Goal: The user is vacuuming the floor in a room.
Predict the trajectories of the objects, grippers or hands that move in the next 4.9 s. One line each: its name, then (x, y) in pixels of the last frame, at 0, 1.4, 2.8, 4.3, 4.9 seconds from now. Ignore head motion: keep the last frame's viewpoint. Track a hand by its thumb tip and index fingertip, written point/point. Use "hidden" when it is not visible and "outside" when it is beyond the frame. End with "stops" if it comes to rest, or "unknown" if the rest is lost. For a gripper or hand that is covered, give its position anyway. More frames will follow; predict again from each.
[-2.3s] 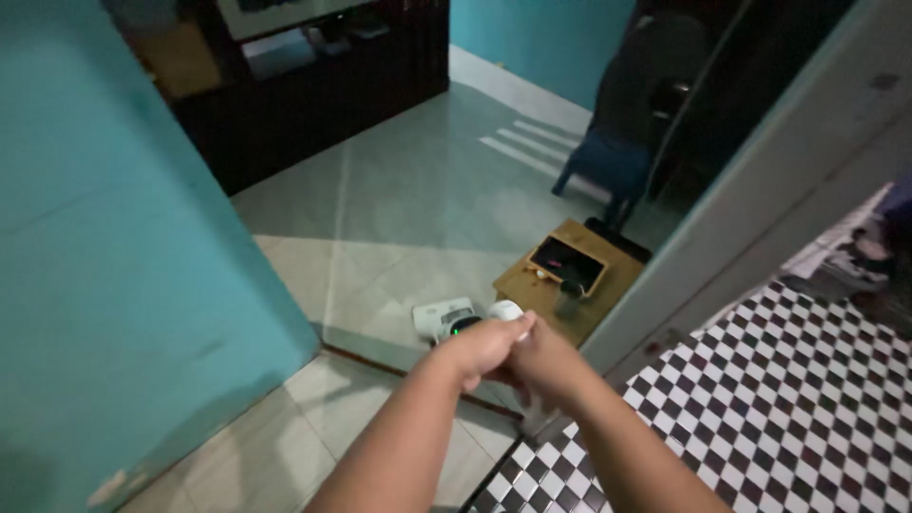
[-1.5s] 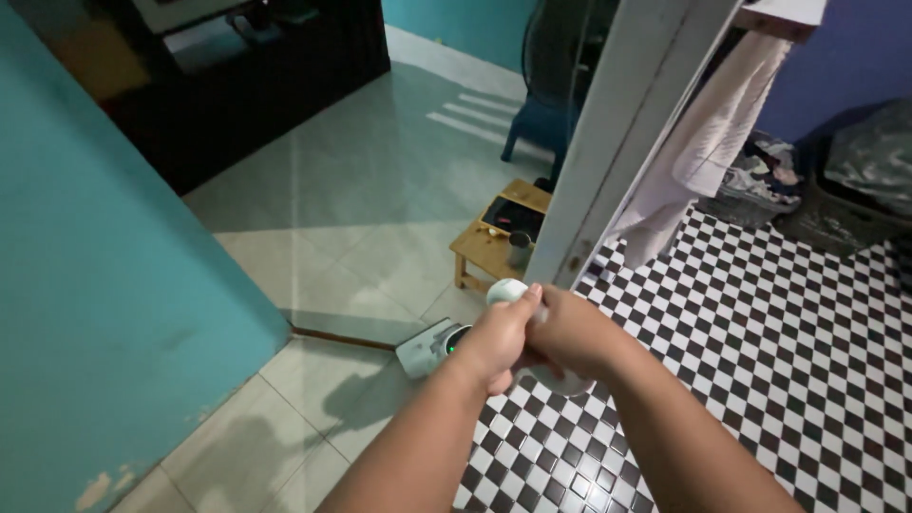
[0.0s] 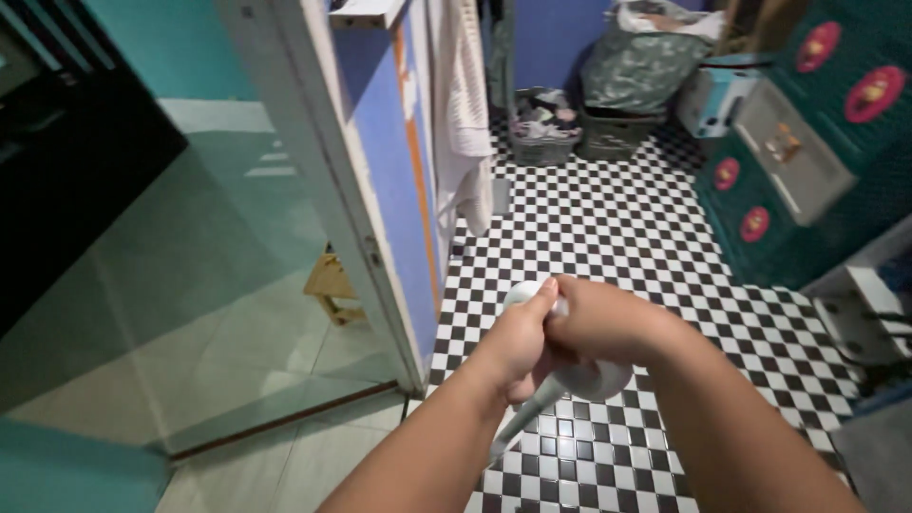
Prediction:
white upright vacuum cleaner: (530, 406) (470, 279) (506, 210) (495, 285) (504, 202)
left hand: (550, 282)/(585, 306) (506, 292)/(501, 314) (537, 241)/(523, 256) (553, 296)/(542, 317) (547, 223)/(523, 228)
right hand: (544, 323)/(545, 320) (472, 306)/(498, 297) (512, 241)/(527, 248) (533, 304)/(535, 295) (517, 212)/(520, 228)

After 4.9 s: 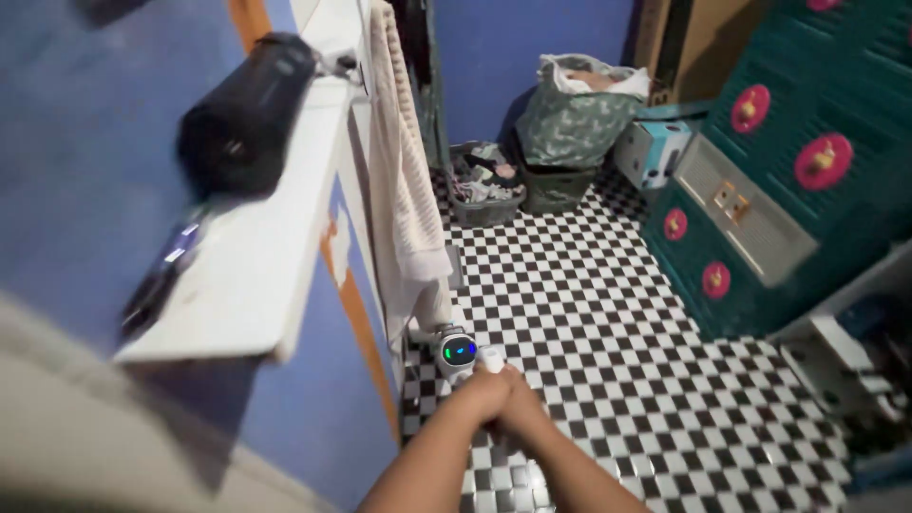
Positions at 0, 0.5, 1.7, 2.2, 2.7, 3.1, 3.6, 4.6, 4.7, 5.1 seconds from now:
white upright vacuum cleaner: (457, 351) (429, 295) (437, 279) (522, 383) (518, 370) (522, 264) (517, 223) (530, 208) (535, 217) (566, 260)
left hand: (511, 369)/(480, 367) (462, 311)/(445, 321) (470, 279)/(463, 288) (580, 319)/(567, 363) (577, 316)/(562, 343) (553, 273)/(544, 294) (543, 230)/(538, 246) (563, 214)/(560, 231) (570, 219)/(565, 238) (633, 252)/(626, 280)
right hand: (478, 374)/(484, 389) (436, 307)/(442, 322) (447, 292)/(457, 284) (543, 349)/(534, 348) (536, 322)/(527, 318) (520, 275)/(535, 275) (523, 242)/(530, 242) (546, 225)/(550, 226) (553, 230)/(557, 229) (606, 258)/(595, 269)

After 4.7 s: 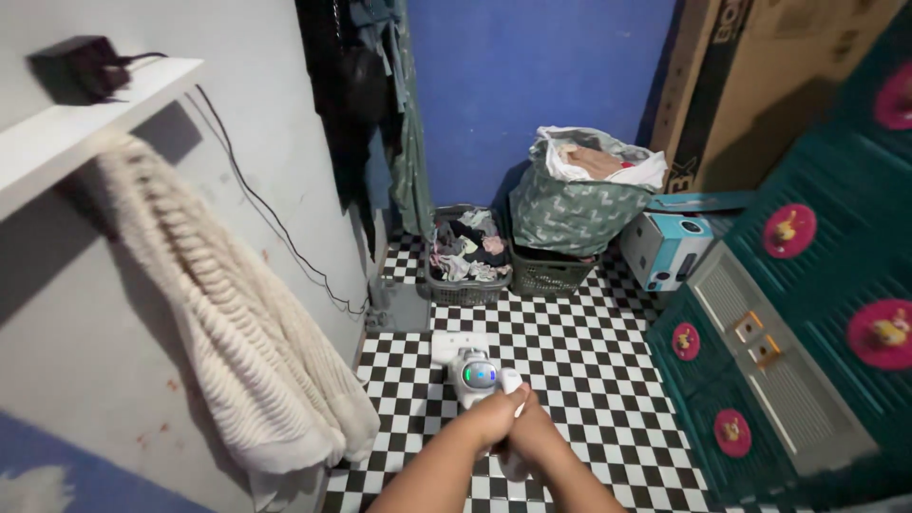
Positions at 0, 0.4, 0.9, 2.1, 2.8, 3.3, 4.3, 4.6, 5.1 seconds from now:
white upright vacuum cleaner: (479, 375) (487, 505) outside (542, 323) (576, 430) outside (620, 346) (599, 347) (636, 396)
left hand: (524, 386)/(520, 402) (590, 512)/outside outside (580, 364)/(578, 369) (638, 452)/(637, 475) outside (671, 365)/(677, 390) (642, 382)/(651, 397) (691, 414)/(707, 443)
right hand: (495, 407)/(506, 396) outside outside (553, 388)/(569, 371) (609, 489)/(619, 462) outside (648, 391)/(655, 378) (629, 407)/(637, 390) (678, 449)/(684, 433)

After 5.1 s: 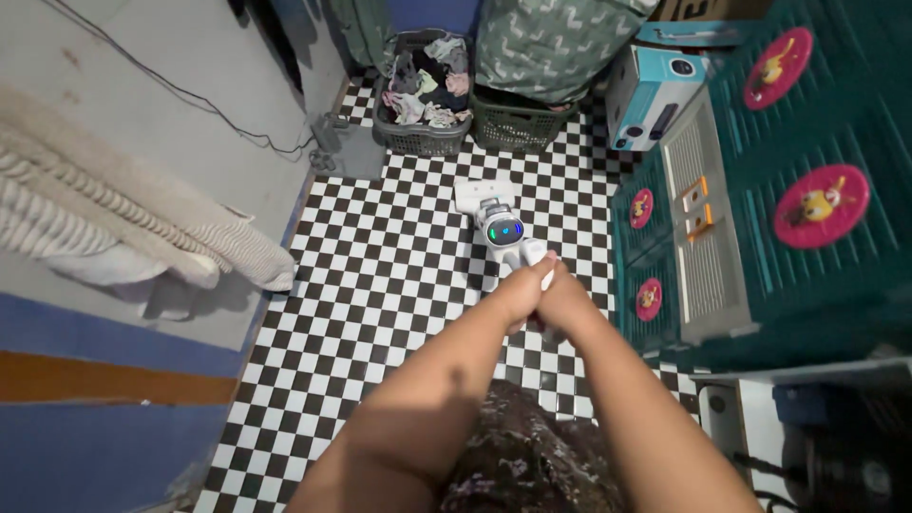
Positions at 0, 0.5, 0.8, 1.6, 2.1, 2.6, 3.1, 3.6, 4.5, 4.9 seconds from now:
white upright vacuum cleaner: (503, 232) (493, 367) (501, 490) (521, 252) (524, 183) (524, 206) (577, 346) (612, 453) (608, 180) (606, 108)
left hand: (552, 255)/(565, 283) (587, 359)/(587, 406) (605, 422)/(593, 462) (593, 276)/(569, 309) (570, 212)/(574, 230) (580, 218)/(601, 236) (674, 324)/(683, 357) (747, 374)/(732, 428) (657, 183)/(653, 201) (650, 125)/(647, 138)
right hand: (523, 285)/(541, 272) (533, 398)/(538, 381) (536, 461)/(528, 455) (541, 292)/(556, 276) (548, 243)/(572, 212) (556, 254)/(574, 232) (641, 368)/(642, 376) (692, 403)/(673, 406) (647, 196)/(651, 185) (624, 138)/(638, 119)

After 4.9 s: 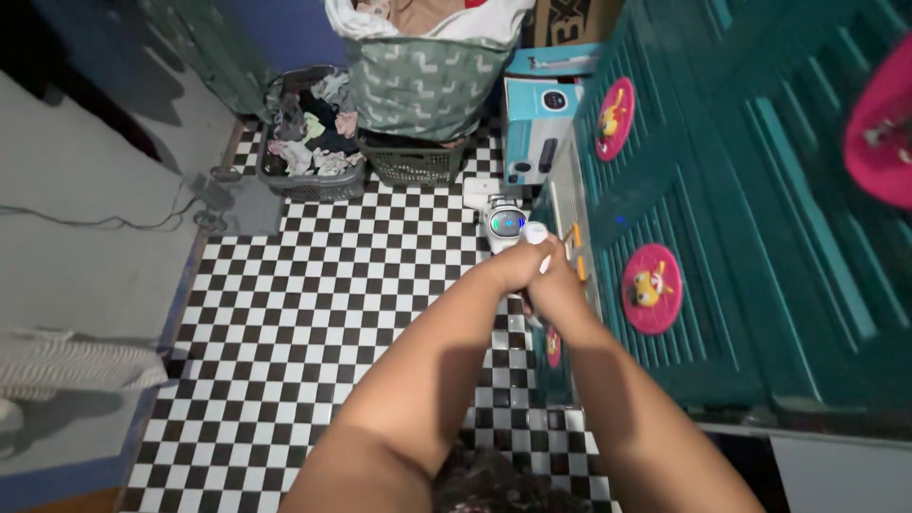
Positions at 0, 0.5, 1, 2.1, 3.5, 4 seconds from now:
white upright vacuum cleaner: (506, 224) (498, 226) (489, 278) outside outside outside
left hand: (555, 240)/(560, 246) (548, 248)/(550, 262) (538, 296)/(533, 314) outside outside outside
right hand: (522, 264)/(541, 233) (516, 274)/(538, 247) (506, 326)/(523, 311) outside outside outside

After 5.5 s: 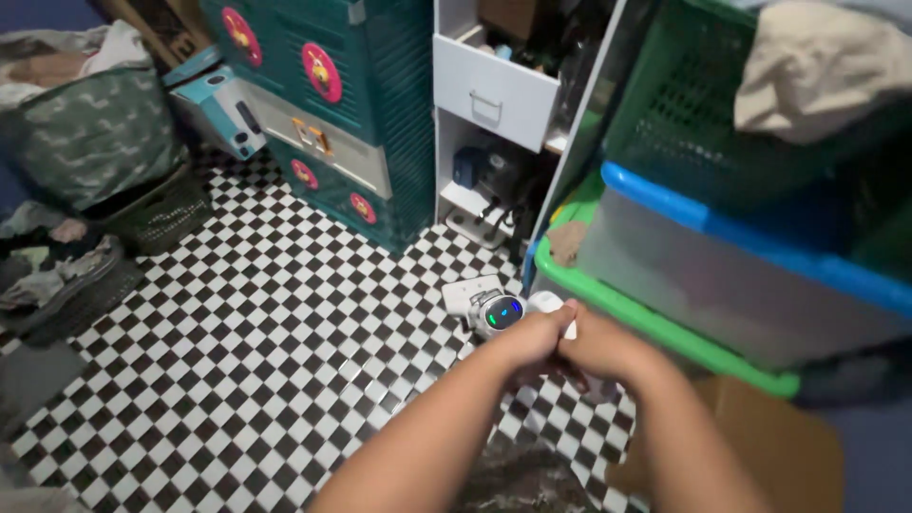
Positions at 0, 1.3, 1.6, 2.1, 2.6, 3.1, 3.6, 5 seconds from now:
white upright vacuum cleaner: (503, 312) (522, 438) outside outside outside outside outside outside
left hand: (573, 305)/(590, 340) (578, 465)/outside outside outside outside outside outside outside
right hand: (560, 339)/(559, 317) (559, 507)/(568, 463) outside outside outside outside outside outside

